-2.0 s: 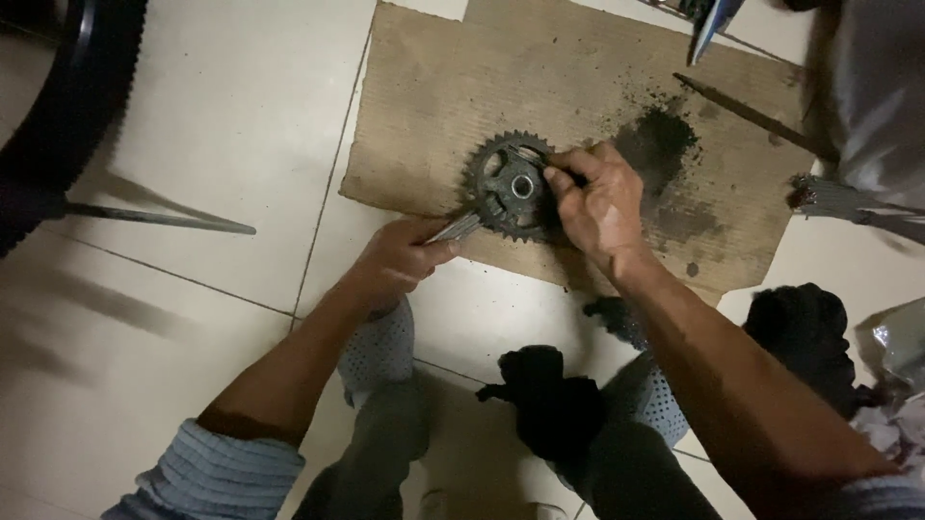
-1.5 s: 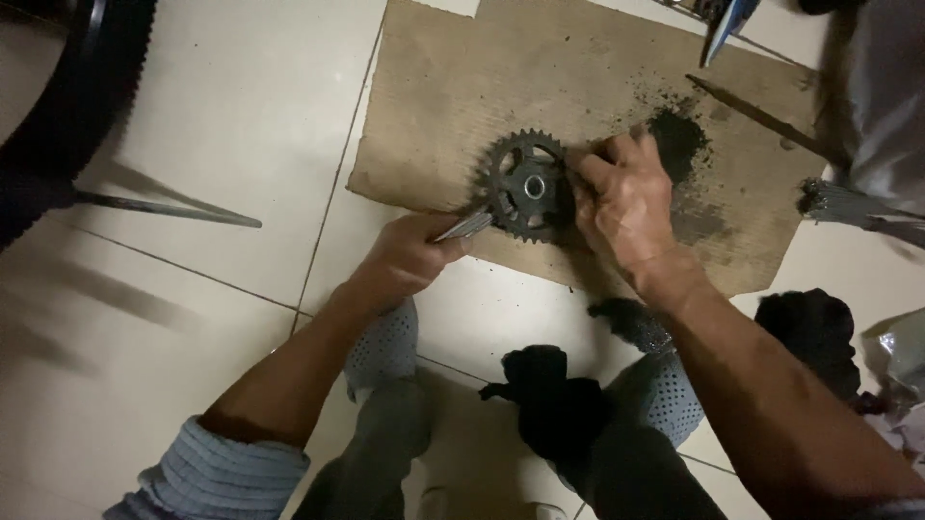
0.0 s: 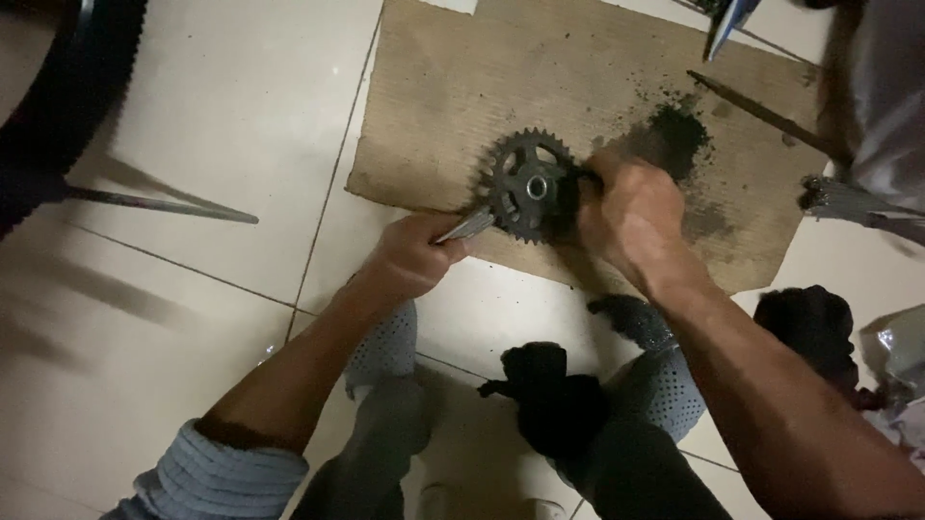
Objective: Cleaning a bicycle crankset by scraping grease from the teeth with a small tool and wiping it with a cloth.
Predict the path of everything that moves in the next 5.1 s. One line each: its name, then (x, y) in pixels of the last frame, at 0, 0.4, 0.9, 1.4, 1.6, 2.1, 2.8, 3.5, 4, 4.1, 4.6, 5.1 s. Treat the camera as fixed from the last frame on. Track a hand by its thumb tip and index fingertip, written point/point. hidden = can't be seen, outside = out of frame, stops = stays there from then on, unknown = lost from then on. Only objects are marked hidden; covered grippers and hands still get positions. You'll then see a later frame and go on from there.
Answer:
black tweezers: (581, 173) (585, 172) (588, 171) (592, 169) (600, 178) (596, 200) (590, 216) (585, 196) (583, 216) (573, 223) (573, 190) (579, 217)
left hand: (474, 239)/(455, 245) (481, 249)/(456, 252) (480, 244)/(460, 239) (484, 243)/(464, 250) (481, 244)/(461, 246) (483, 246)/(458, 257) (473, 247)/(466, 238) (483, 239)/(473, 229) (483, 232)/(473, 237) (476, 235)/(464, 232) (475, 238)/(465, 237) (477, 236)/(468, 246)
right hand: (590, 207)/(589, 175) (583, 196)/(581, 180) (612, 202)/(610, 204) (655, 227)/(662, 207) (616, 195)/(607, 190) (619, 245)/(616, 216) (597, 224)/(602, 227) (585, 213)/(588, 204) (586, 219)/(580, 213) (580, 234)/(574, 223) (585, 222)/(586, 218) (590, 239)/(598, 230)

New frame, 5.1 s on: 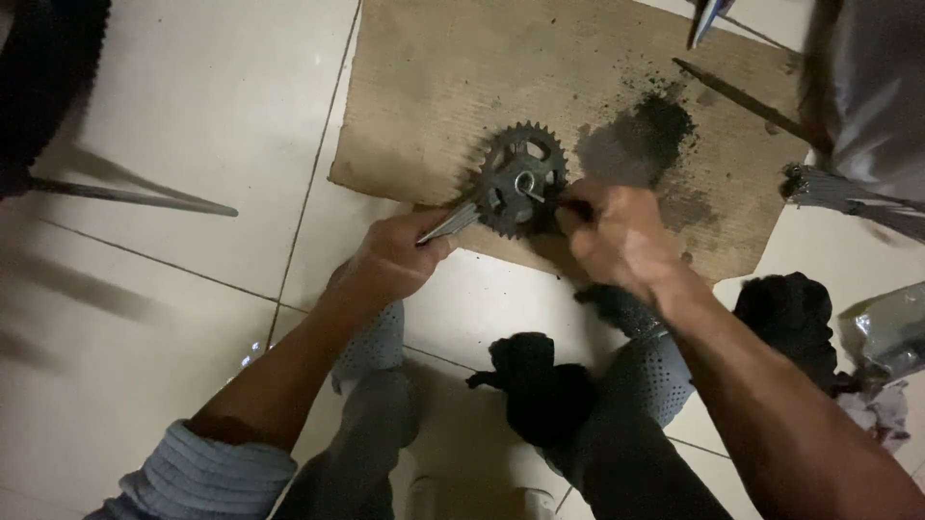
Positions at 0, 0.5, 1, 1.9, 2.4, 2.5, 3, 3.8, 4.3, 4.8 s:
bicycle crankset: (517, 183) (517, 186) (574, 143) (589, 151) (599, 147) (596, 147) (594, 146) (599, 146) (597, 150) (589, 150)
black tweezers: (564, 205) (578, 230) (640, 218) (599, 225) (609, 208) (619, 207) (622, 188) (622, 176) (626, 161) (632, 154)
left hand: (461, 226)/(452, 236) (449, 226)/(435, 234) (499, 203)/(474, 222) (506, 203)/(485, 222) (516, 209)/(489, 224) (516, 211)/(486, 229) (524, 214)/(498, 239) (525, 217)/(502, 238) (530, 215)/(507, 228) (522, 209)/(494, 235)
right hand: (574, 228)/(582, 218) (594, 237)/(587, 228) (625, 214)/(626, 217) (602, 236)/(600, 235) (610, 220)/(610, 222) (620, 218)/(621, 213) (622, 199)/(624, 191) (635, 195)/(632, 185) (643, 182)/(639, 168) (649, 173)/(645, 159)

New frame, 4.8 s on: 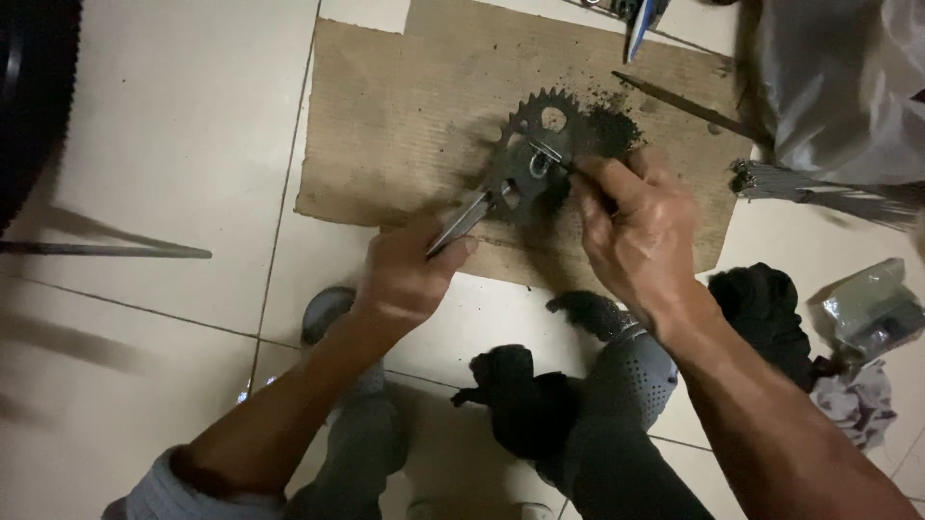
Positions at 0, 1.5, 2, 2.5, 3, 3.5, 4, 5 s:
bicycle crankset: (530, 165) (535, 184) (531, 183) (533, 177) (536, 177) (553, 187) (547, 180) (538, 188)
black tweezers: (567, 166) (559, 171) (588, 188) (561, 168) (603, 179) (594, 152) (614, 176) (615, 177)
left hand: (474, 226)/(451, 253) (479, 254)/(460, 259) (473, 252)/(458, 254) (474, 257)/(469, 254) (473, 264)/(455, 271) (484, 261)/(477, 269) (483, 256)/(469, 271) (476, 260)/(462, 256)
right hand: (585, 182)/(578, 169) (588, 205)/(581, 192) (574, 199)/(571, 194) (567, 187)/(568, 172) (602, 199)/(593, 169) (628, 179)/(600, 164) (610, 188)/(608, 174) (619, 198)/(620, 168)

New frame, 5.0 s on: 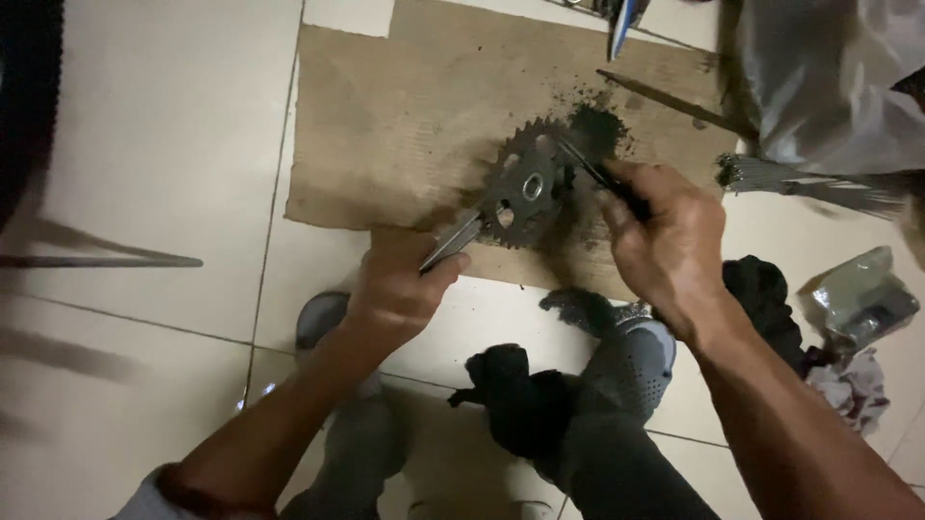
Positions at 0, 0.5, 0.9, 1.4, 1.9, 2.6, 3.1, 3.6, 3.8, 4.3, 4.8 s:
bicycle crankset: (525, 188) (495, 161) (480, 141) (500, 157) (525, 156) (549, 180) (550, 181) (400, 154) (386, 154) (388, 152) (372, 177)
black tweezers: (600, 175) (646, 227) (634, 245) (628, 250) stops
steel wool scrubber: (581, 309) (581, 309) (581, 309) (571, 302) (618, 218) (617, 182) (527, 230) (582, 290) (577, 303) (564, 299) (657, 325)
left hand: (465, 261)/(451, 258) (463, 265)/(431, 291) (462, 242)/(439, 262) (452, 226)/(469, 283) (479, 247)/(473, 301) (502, 273)/(482, 312) (514, 272)/(499, 310) (418, 254)/(407, 277) (409, 244)/(398, 259) (410, 258)/(406, 239) (363, 263)/(363, 246)
right hand: (604, 195)/(604, 166) (643, 235)/(645, 225) (639, 260)/(640, 248) (574, 332)/(581, 281) (607, 229)/(620, 184) (629, 165)/(625, 153) (529, 269)/(523, 236) (591, 315)/(583, 289) (586, 331)/(581, 295) (588, 322)/(571, 289) (544, 408)/(547, 329)

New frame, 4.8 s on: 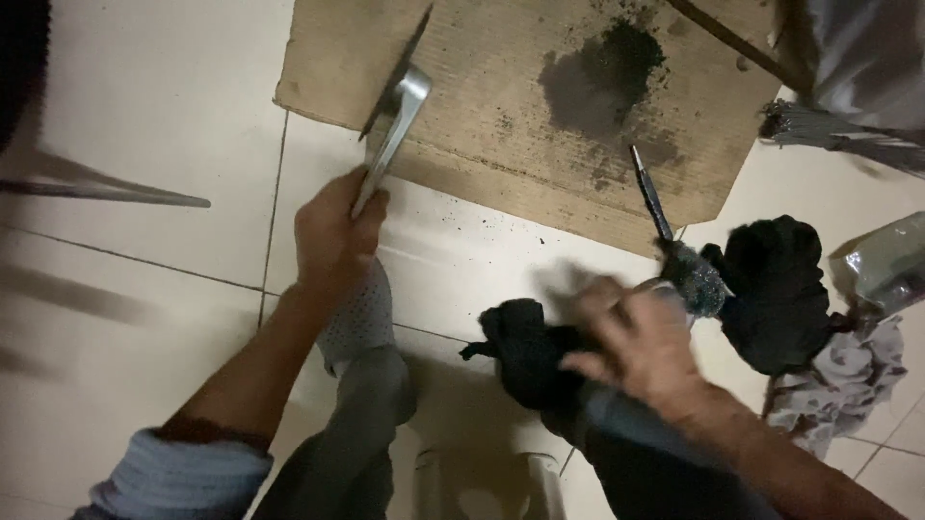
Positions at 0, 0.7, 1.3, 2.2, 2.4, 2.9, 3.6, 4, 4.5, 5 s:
bicycle crankset: (397, 90) (391, 36) (400, 40) stops
black cloth: (528, 351) (541, 318) (552, 309) (552, 253) (516, 239) (465, 218) (492, 262) (579, 245) (467, 260) (481, 240)
stained cardboard sheet: (529, 94) (529, 94) (534, 101) (540, 94) (538, 95) (538, 104) (534, 95) (537, 89) (548, 99) (540, 91)
left hand: (379, 196)/(378, 179) (376, 126)/(338, 81) (414, 136)/(425, 161) (412, 143)/(435, 135) (416, 128)/(424, 131) (417, 130)/(425, 135) (415, 142)/(422, 148) (422, 138)/(432, 149) (427, 124)/(428, 137) (429, 143)/(431, 138)
right hand: (562, 361)/(572, 277) (565, 348)/(535, 305) (555, 329)/(550, 282) (568, 263)/(604, 214) (523, 237)/(554, 190) (435, 207)/(457, 159) (520, 295)/(481, 236) (611, 242)/(583, 184) (464, 305)/(423, 260) (464, 263)/(441, 244)

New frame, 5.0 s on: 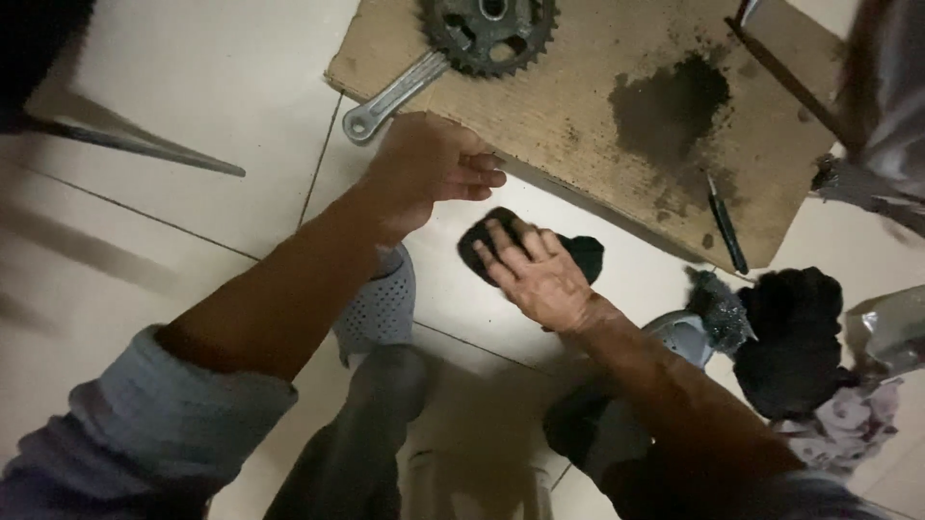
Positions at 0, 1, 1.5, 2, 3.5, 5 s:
black cloth: (517, 250) (559, 285) (457, 262) (527, 262) (485, 227) (577, 309)
stained cardboard sheet: (593, 105) (589, 108) (584, 107) (587, 99) (608, 91) (640, 87)
left hand: (484, 144)/(484, 138) (486, 140)/(495, 154) (491, 139)/(493, 150) (486, 151)/(495, 160) (486, 162)/(475, 156) (562, 281)/(539, 238)
right hand: (496, 270)/(476, 248) (531, 318)/(536, 274) (408, 268)/(389, 226) (522, 289)/(498, 268) (455, 255)/(433, 231) (654, 254)/(659, 238)

